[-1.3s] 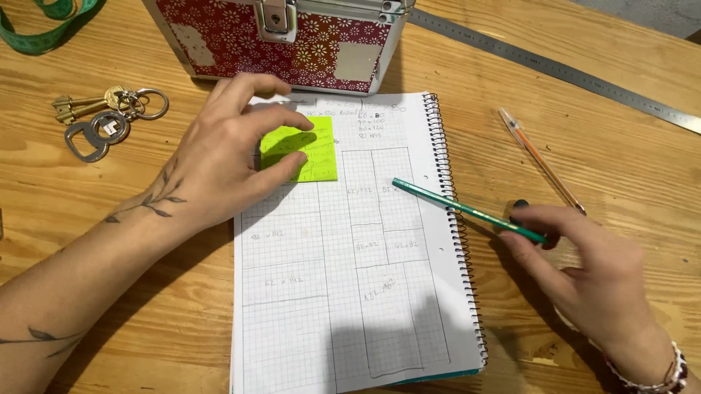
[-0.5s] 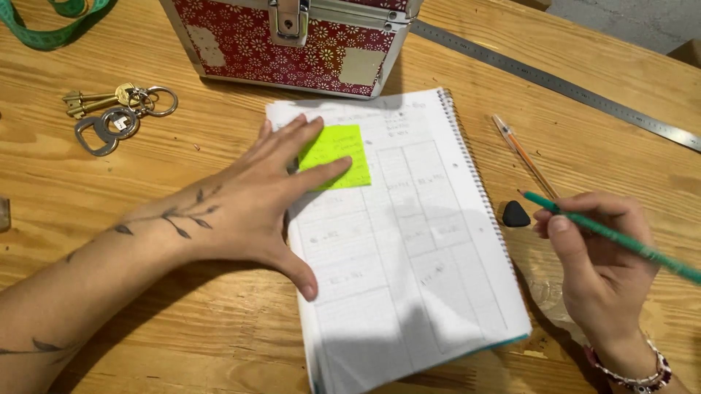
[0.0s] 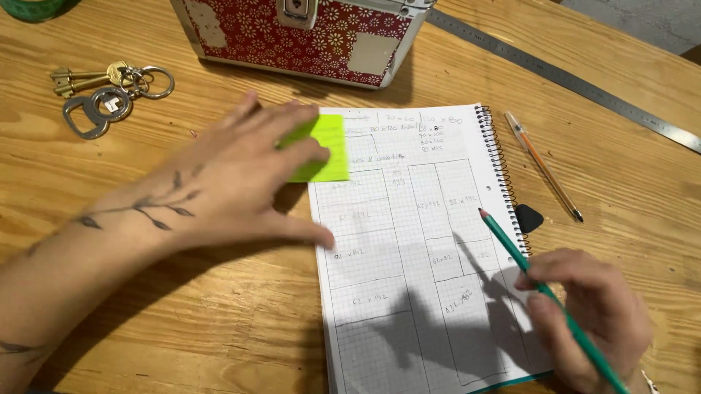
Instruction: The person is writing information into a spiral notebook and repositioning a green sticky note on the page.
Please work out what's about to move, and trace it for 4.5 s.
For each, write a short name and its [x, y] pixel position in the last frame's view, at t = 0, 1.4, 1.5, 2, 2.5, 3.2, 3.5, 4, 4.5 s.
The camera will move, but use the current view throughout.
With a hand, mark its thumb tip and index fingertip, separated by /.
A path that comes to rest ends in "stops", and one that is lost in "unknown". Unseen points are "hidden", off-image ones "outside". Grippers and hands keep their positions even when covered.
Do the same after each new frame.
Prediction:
green sticky note pad: [311, 148] [243, 168] [243, 167] [250, 178] [270, 237] [355, 312] [384, 328] [382, 331] [358, 342]
green pencil: [553, 302] [495, 260] [495, 259] [515, 274] [518, 274] [444, 364] [495, 330] [495, 326] [470, 334]
left hand: [330, 254]/[325, 155] [259, 227]/[271, 134] [259, 226]/[270, 131] [258, 225]/[283, 142] [302, 233]/[321, 208] [360, 265]/[397, 244] [374, 343]/[415, 276] [376, 339]/[410, 287] [383, 323]/[400, 281]
right hand: [531, 295]/[540, 271] [466, 280]/[466, 233] [466, 279]/[467, 234] [490, 271]/[487, 245] [484, 273]/[480, 251] [396, 345]/[424, 361] [403, 351]/[485, 338] [427, 319]/[473, 323] [406, 333]/[453, 335]

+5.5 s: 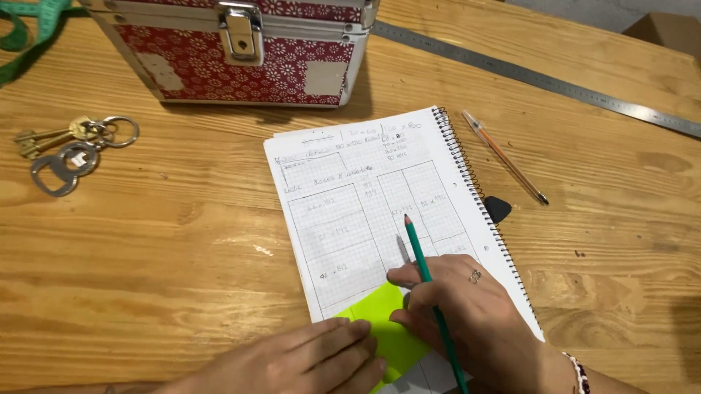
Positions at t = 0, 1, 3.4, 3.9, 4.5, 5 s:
green sticky note pad: [372, 337] [373, 359] [362, 354] [362, 351] [364, 356] [365, 358]
green pencil: [436, 306] [466, 251] [468, 325] [473, 321] [468, 330] [473, 330]
left hand: [344, 369]/[379, 360] [345, 393]/[378, 373] [353, 391]/[379, 363] [353, 387]/[375, 357] [351, 393]/[380, 367] outside/[378, 371]
right hand: [395, 311]/[419, 310] [439, 256]/[424, 230] [374, 340]/[382, 339] [375, 336]/[388, 337] [372, 344]/[384, 348] [373, 347]/[387, 347]

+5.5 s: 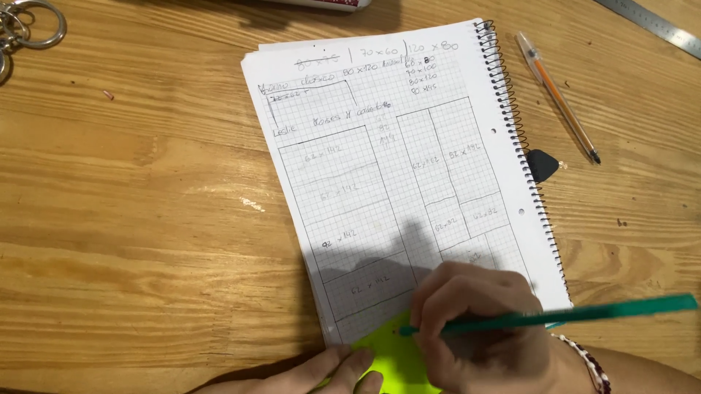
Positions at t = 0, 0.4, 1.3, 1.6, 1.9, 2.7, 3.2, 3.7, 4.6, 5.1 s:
green sticky note pad: [389, 361] [379, 349] [384, 348] [386, 347] [386, 321] [375, 302] [384, 292] [381, 298] stops
green pencil: [545, 316] [525, 350] [538, 361] [604, 278] [641, 170] [651, 152] [640, 189] [537, 303] [532, 292] [528, 292]
right hand: [414, 334]/[429, 340] [399, 355]/[414, 361] [402, 355]/[414, 361] [512, 265]/[485, 270] [553, 157]/[559, 140] [558, 151]/[567, 144] [517, 222]/[555, 200] [414, 313]/[424, 311] [413, 303]/[420, 298] [411, 307]/[419, 302]

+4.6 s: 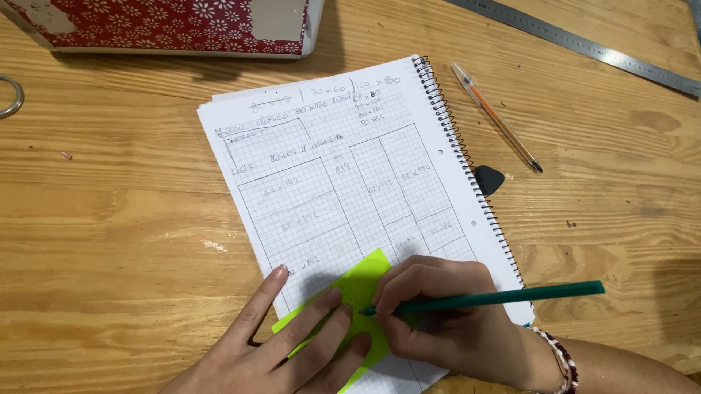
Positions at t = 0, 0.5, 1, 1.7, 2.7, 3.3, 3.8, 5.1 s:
green pencil: [482, 299] [479, 299] [479, 301] [483, 305] [513, 269] [581, 164] [504, 301] [498, 313]
right hand: [378, 321]/[384, 316] [377, 325]/[383, 319] [376, 325]/[383, 323] [375, 323]/[382, 318] [405, 295]/[417, 291] [480, 207]/[492, 203] [393, 332]/[397, 329] [384, 329]/[392, 328]

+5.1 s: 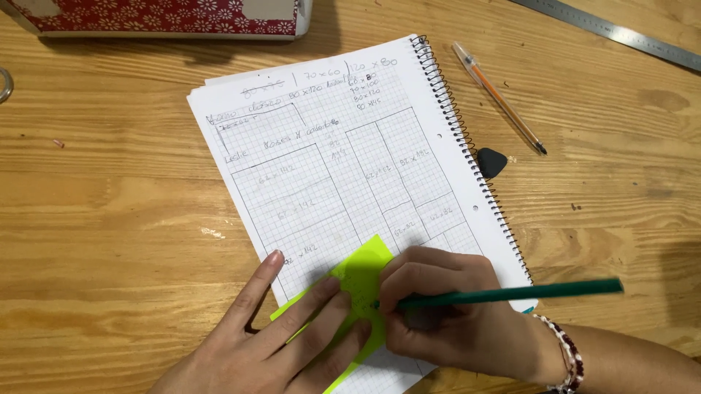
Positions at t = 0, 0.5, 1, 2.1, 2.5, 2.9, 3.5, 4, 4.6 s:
green pencil: [496, 295] [588, 149] [522, 175] [481, 291] [485, 290] [487, 289] [494, 280] [496, 290] [487, 240]
left hand: [326, 358]/[363, 326] [336, 347]/[356, 328] [333, 350]/[358, 326] [327, 350]/[369, 314] [329, 353]/[368, 316] [328, 353]/[366, 316] [330, 365]/[368, 329] [330, 362]/[368, 331] [329, 371]/[361, 334]
right hand: [381, 313]/[388, 312] [475, 189]/[477, 186] [454, 251]/[457, 249] [375, 315]/[379, 318] [375, 314]/[381, 315] [375, 315]/[382, 315] [379, 308]/[388, 309] [379, 314]/[388, 315] [416, 259]/[408, 252]

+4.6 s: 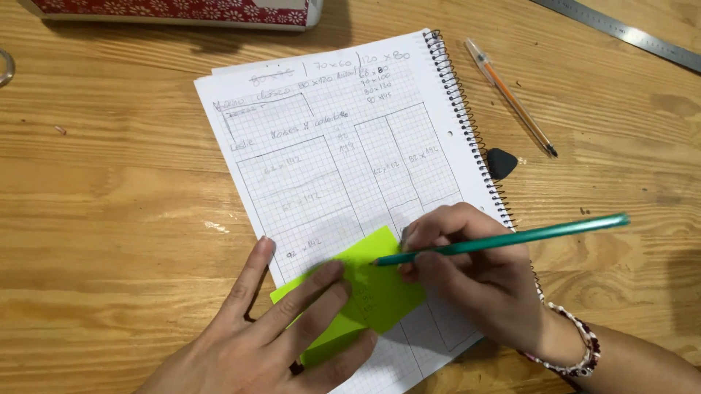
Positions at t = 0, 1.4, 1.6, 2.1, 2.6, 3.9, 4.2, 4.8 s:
green pencil: [501, 241] [485, 255] [485, 258] [494, 266] [499, 278] [512, 282] [507, 289] [517, 254]
right hand: [426, 258]/[418, 250] [410, 276]/[415, 269] [409, 278]/[414, 275] [409, 287]/[420, 288] [413, 292]/[421, 296] [398, 311]/[407, 304] [392, 310]/[397, 309] [396, 279]/[409, 282]

